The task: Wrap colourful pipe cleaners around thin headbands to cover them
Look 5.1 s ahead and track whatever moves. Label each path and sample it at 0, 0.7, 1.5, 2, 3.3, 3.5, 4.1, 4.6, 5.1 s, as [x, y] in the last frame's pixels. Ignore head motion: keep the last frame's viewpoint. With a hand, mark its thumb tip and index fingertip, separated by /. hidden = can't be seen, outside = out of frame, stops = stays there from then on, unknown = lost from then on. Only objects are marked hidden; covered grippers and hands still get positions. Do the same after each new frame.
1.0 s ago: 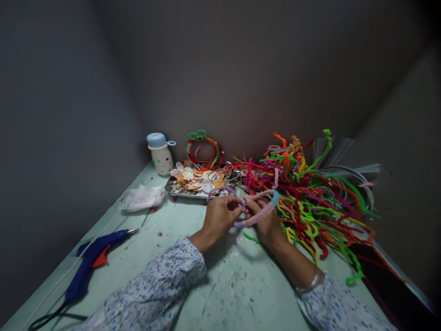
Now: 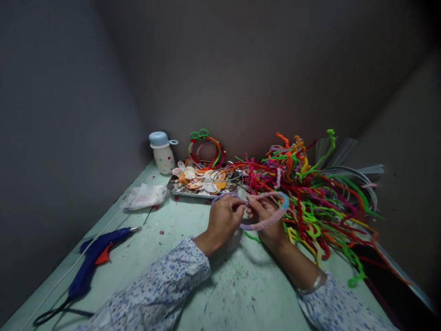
pink and blue wrapped headband: [265, 214] [272, 223] [257, 205] [244, 190] [252, 200] [246, 194] [247, 195] [255, 202] [268, 199]
purple pipe cleaner: [225, 196] [238, 197] [253, 232] [256, 228] [257, 226] [249, 226] [251, 226] [251, 222] [258, 211]
left hand: [244, 205]/[248, 204] [246, 204]/[249, 206] [243, 201]/[242, 207] [247, 207]/[241, 211] [244, 209]/[245, 210] [246, 209]/[245, 212] [246, 209]/[246, 211] [247, 213]/[247, 214] [240, 198]/[243, 201]
right hand: [251, 198]/[247, 201] [254, 196]/[250, 198] [253, 197]/[248, 195] [249, 198]/[244, 198] [249, 198]/[247, 204] [248, 199]/[245, 201] [249, 198]/[245, 200] [249, 199]/[246, 202] [259, 193]/[255, 197]

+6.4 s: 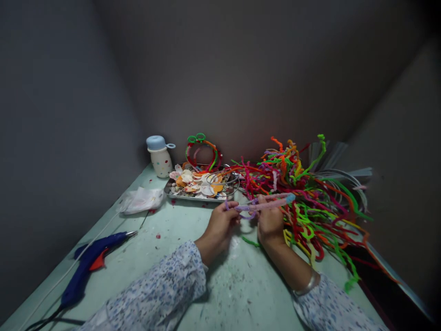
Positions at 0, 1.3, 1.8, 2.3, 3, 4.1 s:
pink and blue wrapped headband: [266, 204] [248, 181] [247, 183] [249, 194] [251, 199] [246, 200]
purple pipe cleaner: [236, 208] [223, 191] [215, 184] [218, 192] [227, 198] [228, 206]
left hand: [241, 212]/[237, 203] [243, 207]/[243, 203] [243, 204]/[241, 205] [246, 202]/[243, 206] [243, 203]/[239, 209] [238, 201]/[235, 211]
right hand: [259, 195]/[258, 201] [254, 198]/[253, 202] [251, 200]/[248, 203] [249, 201]/[244, 204] [249, 201]/[245, 206] [245, 203]/[241, 208]

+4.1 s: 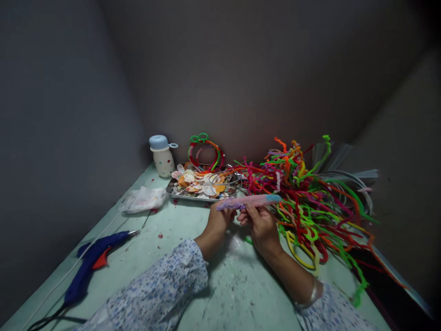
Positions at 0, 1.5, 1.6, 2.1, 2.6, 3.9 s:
pink and blue wrapped headband: [249, 200] [247, 208] [245, 204] [256, 202] [260, 207] [262, 209]
purple pipe cleaner: [231, 206] [231, 181] [231, 181] [236, 179] [239, 180] [234, 185]
left hand: [241, 202]/[238, 211] [243, 201]/[240, 212] [245, 202]/[243, 215] [242, 205]/[241, 206] [242, 210]/[246, 206] [244, 204]/[248, 203]

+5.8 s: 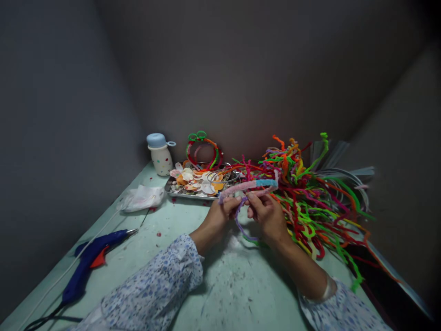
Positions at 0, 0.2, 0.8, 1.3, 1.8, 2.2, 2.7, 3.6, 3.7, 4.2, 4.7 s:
pink and blue wrapped headband: [248, 188] [248, 189] [253, 190] [253, 194] [252, 201] [253, 200] [247, 199] [252, 211] [251, 211] [245, 200] [243, 201]
purple pipe cleaner: [240, 226] [239, 227] [243, 224] [240, 228] [229, 220] [231, 217] [226, 199] [226, 193] [226, 193] [222, 185] [222, 187]
left hand: [244, 198]/[252, 208] [244, 199]/[252, 209] [245, 206]/[244, 201] [245, 202]/[242, 203] [243, 205]/[240, 203] [243, 205]/[242, 203] [240, 203]/[236, 207] [240, 197]/[238, 203] [240, 197]/[238, 204] [237, 203]/[236, 211] [241, 202]/[239, 210]
right hand: [249, 193]/[247, 202] [248, 193]/[247, 200] [251, 192]/[248, 201] [249, 193]/[248, 204] [247, 196]/[244, 202] [248, 196]/[244, 200] [245, 198]/[242, 207] [243, 199]/[239, 208] [242, 199]/[239, 210] [240, 201]/[236, 213] [237, 204]/[236, 212]

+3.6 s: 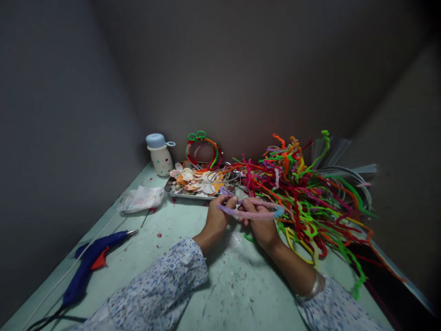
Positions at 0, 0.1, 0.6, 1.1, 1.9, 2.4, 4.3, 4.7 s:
pink and blue wrapped headband: [253, 211] [252, 211] [245, 199] [243, 201] [248, 200] [253, 200] stops
purple pipe cleaner: [226, 193] [226, 193] [222, 185] [222, 186] [224, 193] [229, 196] hidden hidden

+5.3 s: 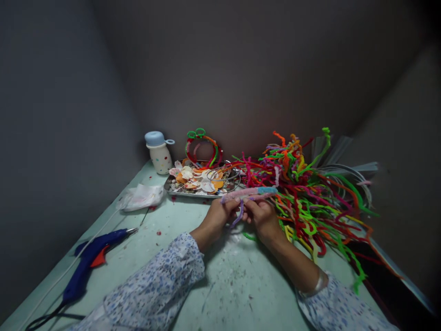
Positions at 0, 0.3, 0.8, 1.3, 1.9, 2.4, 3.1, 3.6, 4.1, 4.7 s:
purple pipe cleaner: [239, 216] [240, 218] [238, 219] [230, 218] [223, 213] [225, 214] [225, 210] [227, 202] [232, 194] [227, 189]
left hand: [242, 199]/[244, 212] [243, 201]/[246, 211] [239, 204]/[240, 202] [242, 203]/[241, 204] [242, 202]/[239, 205] [242, 201]/[239, 207] [238, 199]/[235, 209] [238, 200]/[236, 209] [239, 203]/[238, 202] [240, 202]/[243, 203]

